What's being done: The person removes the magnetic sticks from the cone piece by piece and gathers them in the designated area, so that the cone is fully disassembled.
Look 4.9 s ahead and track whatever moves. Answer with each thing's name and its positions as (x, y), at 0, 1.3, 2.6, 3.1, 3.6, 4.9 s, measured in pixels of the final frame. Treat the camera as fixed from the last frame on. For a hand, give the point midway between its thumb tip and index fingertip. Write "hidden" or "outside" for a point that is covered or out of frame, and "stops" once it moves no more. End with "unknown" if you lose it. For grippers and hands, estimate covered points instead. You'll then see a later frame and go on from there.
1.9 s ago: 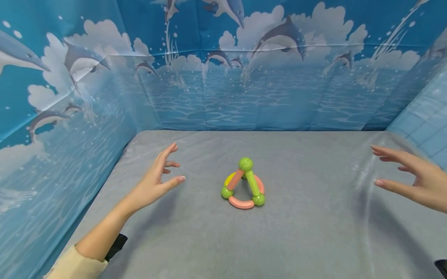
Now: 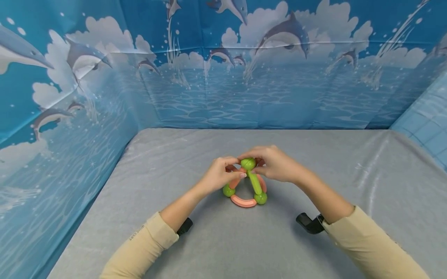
green magnetic ball: (249, 164) (252, 162) (296, 154) (304, 154) (307, 157) (304, 159)
right hand: (251, 166) (256, 165) (298, 155) (306, 154) (309, 156) (312, 153)

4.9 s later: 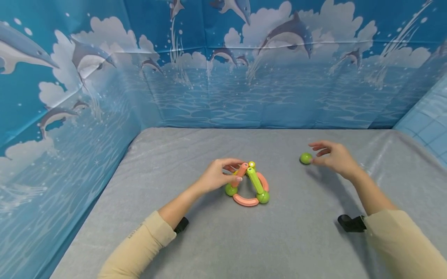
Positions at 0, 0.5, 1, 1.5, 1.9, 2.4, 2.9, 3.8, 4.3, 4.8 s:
light green straight magnetic stick: (256, 181) (256, 181) (256, 181) (255, 180) (260, 180) (261, 183) (261, 186) (272, 169) (296, 159) (314, 154)
left hand: (250, 172) (243, 182) stops
right hand: (315, 153) (288, 171) (266, 186) (262, 188) (265, 190) (266, 192) (265, 192) (276, 180) (300, 169) (318, 162)

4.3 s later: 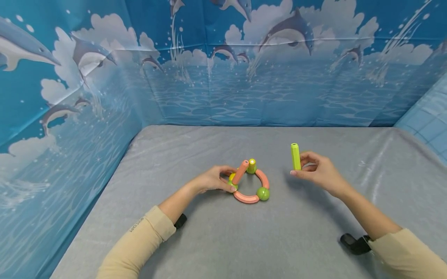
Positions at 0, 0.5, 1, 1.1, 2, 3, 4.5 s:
light green straight magnetic stick: (296, 157) (315, 151) (321, 149) (321, 149) (317, 154) (314, 155) (315, 157)
right hand: (300, 166) (318, 160) (325, 157) (325, 157) (324, 160) (323, 161) (261, 166)

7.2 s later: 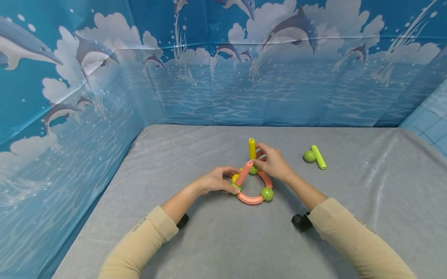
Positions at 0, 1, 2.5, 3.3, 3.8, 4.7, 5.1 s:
yellow straight magnetic stick: (252, 150) (269, 142) (333, 154) (327, 157) (326, 157) (324, 161) (324, 161)
right hand: (258, 155) (274, 147) (340, 161) (336, 161) (334, 161) (317, 154) (288, 161)

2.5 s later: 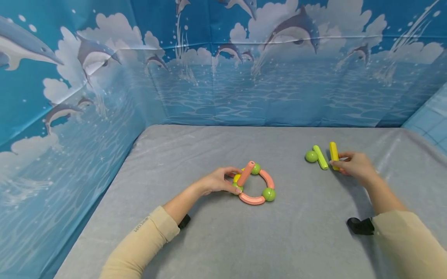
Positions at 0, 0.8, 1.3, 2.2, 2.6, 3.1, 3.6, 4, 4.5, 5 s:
yellow straight magnetic stick: (335, 154) (330, 157) (328, 156) (325, 159) stops
right hand: (342, 161) (338, 161) (336, 161) (319, 154) (290, 161) (258, 175) (248, 181) (246, 181) (246, 177) (243, 174)

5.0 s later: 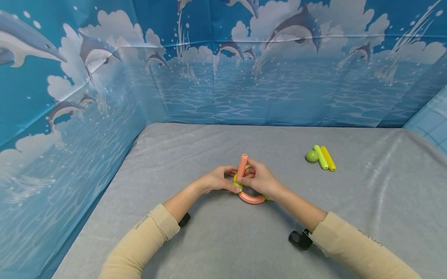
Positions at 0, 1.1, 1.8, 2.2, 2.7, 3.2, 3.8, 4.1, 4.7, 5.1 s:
pink straight magnetic stick: (242, 167) (243, 165) (266, 153) (291, 149) (315, 149) (334, 152) (344, 156) (343, 158) (336, 158) (336, 159)
right hand: (244, 173) (247, 172) (272, 159) (297, 155) (321, 154) (340, 157) (351, 161) (350, 163) (345, 163) (344, 164)

